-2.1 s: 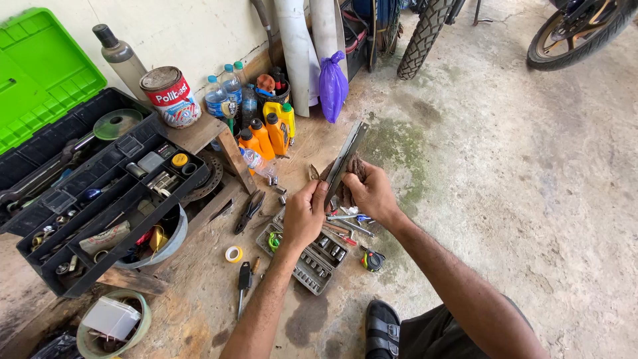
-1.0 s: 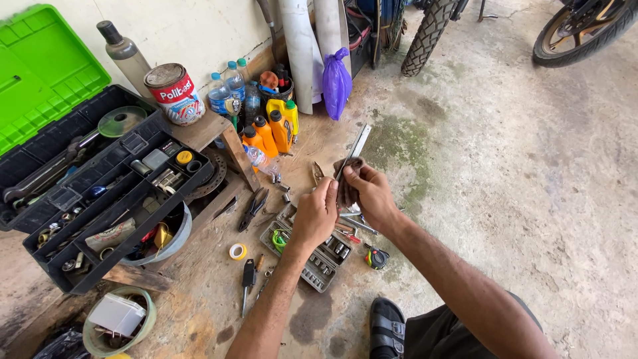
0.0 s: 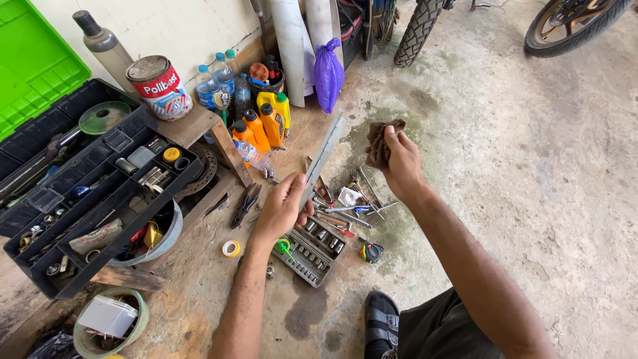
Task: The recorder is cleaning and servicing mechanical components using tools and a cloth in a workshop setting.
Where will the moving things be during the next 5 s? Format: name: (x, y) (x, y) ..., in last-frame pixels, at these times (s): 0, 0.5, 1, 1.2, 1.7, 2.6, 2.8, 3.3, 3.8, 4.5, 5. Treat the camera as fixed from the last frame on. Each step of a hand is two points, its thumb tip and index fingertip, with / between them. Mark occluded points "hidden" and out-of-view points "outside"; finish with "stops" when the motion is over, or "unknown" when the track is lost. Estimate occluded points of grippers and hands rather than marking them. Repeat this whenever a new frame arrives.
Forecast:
long silver metal hinge strip: (318, 168) (330, 177) (324, 180) (327, 174) (310, 176) (310, 168) (299, 169) (254, 151) (307, 164) (333, 178) (308, 172)
dirty brown cloth: (382, 143) (349, 144) (344, 148) (360, 136) (312, 178) (312, 163) (304, 173) (295, 201) (306, 181) (373, 124) (316, 180)
left hand: (301, 177)/(315, 190) (320, 184)/(326, 209) (313, 185)/(326, 194) (313, 186)/(319, 202) (292, 178)/(308, 205) (299, 177)/(317, 184) (288, 175)/(309, 168) (250, 161)/(268, 148) (291, 174)/(313, 188) (320, 191)/(339, 192) (303, 184)/(309, 185)
right hand: (391, 129)/(377, 128) (348, 155)/(349, 138) (343, 154)/(339, 145) (362, 141)/(358, 134) (315, 194)/(304, 187) (322, 187)/(309, 167) (315, 197)/(297, 188) (306, 210)/(295, 214) (310, 190)/(302, 172) (372, 127)/(376, 112) (316, 176)/(318, 163)

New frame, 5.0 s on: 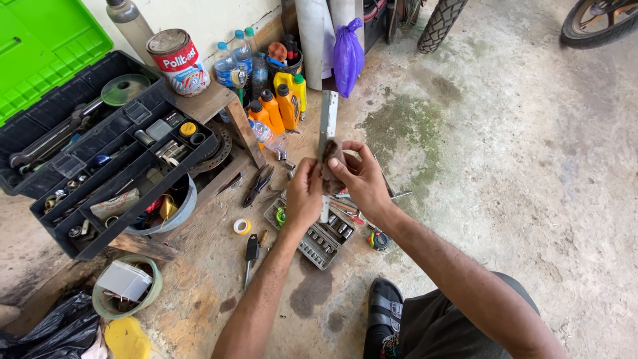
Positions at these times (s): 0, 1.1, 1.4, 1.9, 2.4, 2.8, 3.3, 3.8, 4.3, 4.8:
long silver metal hinge strip: (326, 157) (329, 166) (304, 160) (279, 156) (300, 170) (312, 171) (323, 174) (317, 167) (291, 167) (325, 184)
dirty brown cloth: (334, 166) (339, 175) (318, 192) (324, 184) (384, 135) (336, 175) (358, 158) (365, 155) (380, 140) (324, 178)
left hand: (320, 169)/(326, 170) (324, 173)/(328, 174) (297, 171)/(304, 181) (269, 155)/(272, 153) (286, 159)/(297, 156) (309, 166)/(314, 157) (320, 170)/(325, 158) (311, 163)/(315, 155) (297, 166)/(288, 167) (333, 190)/(333, 183)
right hand: (334, 161)/(337, 147) (333, 166)/(328, 165) (313, 193)/(310, 185) (319, 194)/(313, 184) (386, 124)/(380, 119) (336, 166)/(325, 167) (359, 146)/(353, 147) (369, 140)/(361, 138) (383, 130)/(384, 125) (332, 184)/(323, 164)

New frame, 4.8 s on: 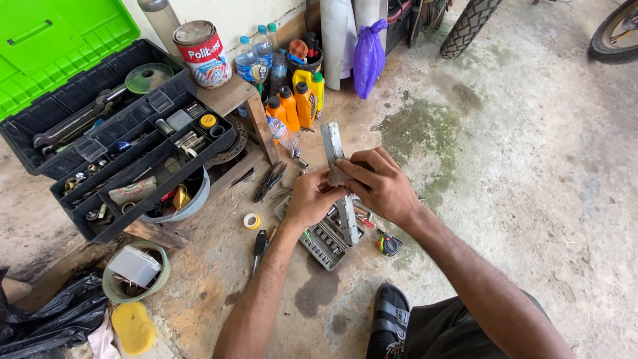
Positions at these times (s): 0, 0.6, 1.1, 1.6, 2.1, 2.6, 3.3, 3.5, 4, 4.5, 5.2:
long silver metal hinge strip: (340, 183) (341, 190) (340, 179) (335, 171) (333, 172) (336, 178) (327, 177) (310, 173) (298, 166) (230, 162) (160, 174)
dirty brown cloth: (339, 177) (373, 141) (348, 154) (386, 140) (353, 156) (365, 139) (380, 146) (375, 140) (314, 176) (328, 184) (241, 201)
left hand: (347, 190)/(347, 183) (349, 197)/(349, 194) (347, 189)/(350, 181) (336, 177)/(340, 176) (334, 174)/(330, 166) (341, 179)/(338, 172) (322, 181)/(320, 175) (310, 170)/(307, 163) (283, 163)/(287, 151) (219, 163)/(224, 155) (153, 178)/(151, 167)
right hand: (347, 184)/(340, 162) (370, 150)/(377, 132) (350, 168)/(344, 157) (391, 131)/(394, 119) (356, 170)/(346, 158) (367, 139)/(361, 135) (373, 156)/(366, 144) (376, 146)/(377, 125) (319, 196)/(305, 178) (336, 180)/(326, 177) (229, 209)/(241, 190)

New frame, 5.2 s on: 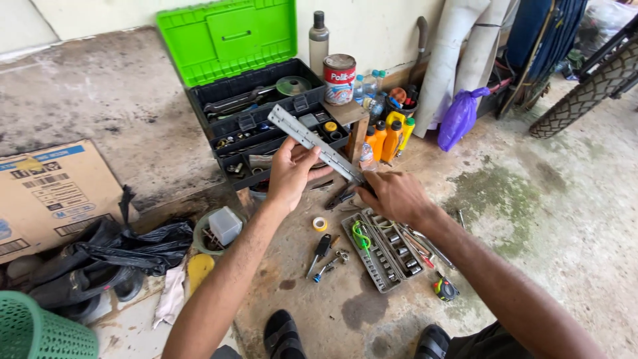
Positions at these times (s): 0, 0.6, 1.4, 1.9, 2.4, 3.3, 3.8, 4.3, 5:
long silver metal hinge strip: (319, 148) (255, 151) (266, 131) (252, 108) (246, 96) (235, 93) (236, 98) (239, 103) (240, 102)
dirty brown cloth: (367, 186) (325, 173) hidden hidden hidden hidden hidden hidden hidden
left hand: (317, 149)/(317, 141) (255, 147)/(252, 144) (237, 135)/(235, 130) (224, 119)/(221, 117) (218, 109)/(215, 107) (206, 105)/(208, 105) (206, 109)/(209, 108) (208, 114)/(213, 111) (211, 112)/(214, 109)
right hand: (358, 190)/(367, 178) (322, 176)/(324, 177) (319, 128)/(312, 126) (286, 98)/(286, 95) (278, 84)/(274, 81) (260, 80)/(263, 80) (262, 87)/(265, 88) (268, 87)/(263, 89) (269, 91)/(270, 94)

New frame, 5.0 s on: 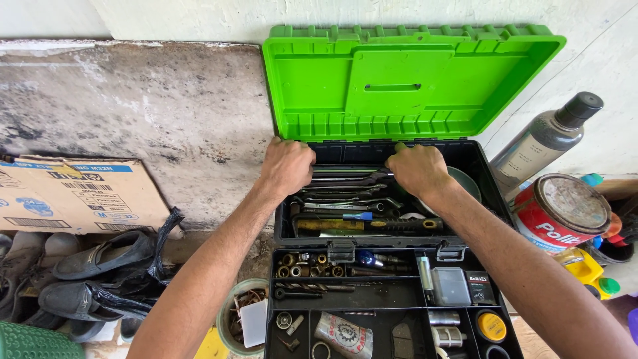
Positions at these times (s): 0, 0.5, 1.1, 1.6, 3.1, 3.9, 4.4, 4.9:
left hand: (303, 169)/(308, 164) (299, 167)/(302, 169) (355, 199)/(343, 163) (354, 200)/(345, 164) (290, 192)/(297, 188) (318, 166)/(312, 173) (312, 161)/(309, 172) (306, 160)/(307, 169)
right hand: (401, 168)/(400, 170) (407, 170)/(386, 160) (402, 180)/(372, 160) (400, 185)/(371, 165) (417, 227)/(381, 189) (369, 182)/(377, 174) stops

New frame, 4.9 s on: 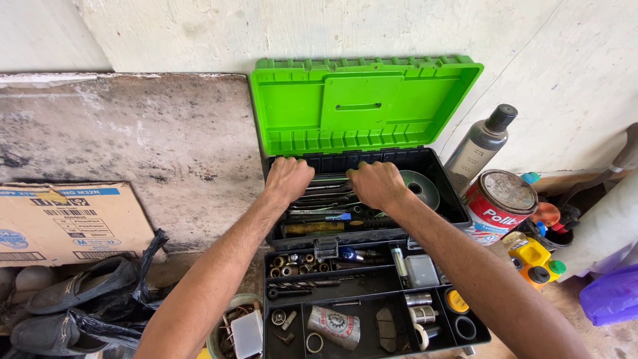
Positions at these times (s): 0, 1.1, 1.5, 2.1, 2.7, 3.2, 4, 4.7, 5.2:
long silver metal hinge strip: (330, 177) (325, 201) (325, 201) hidden hidden hidden hidden hidden hidden
left hand: (291, 173)/(293, 181) (356, 246)/(344, 243) outside/(419, 283) outside outside outside outside outside outside
right hand: (352, 185)/(357, 177) (407, 243)/(409, 225) (446, 308)/(450, 269) outside outside outside outside outside outside

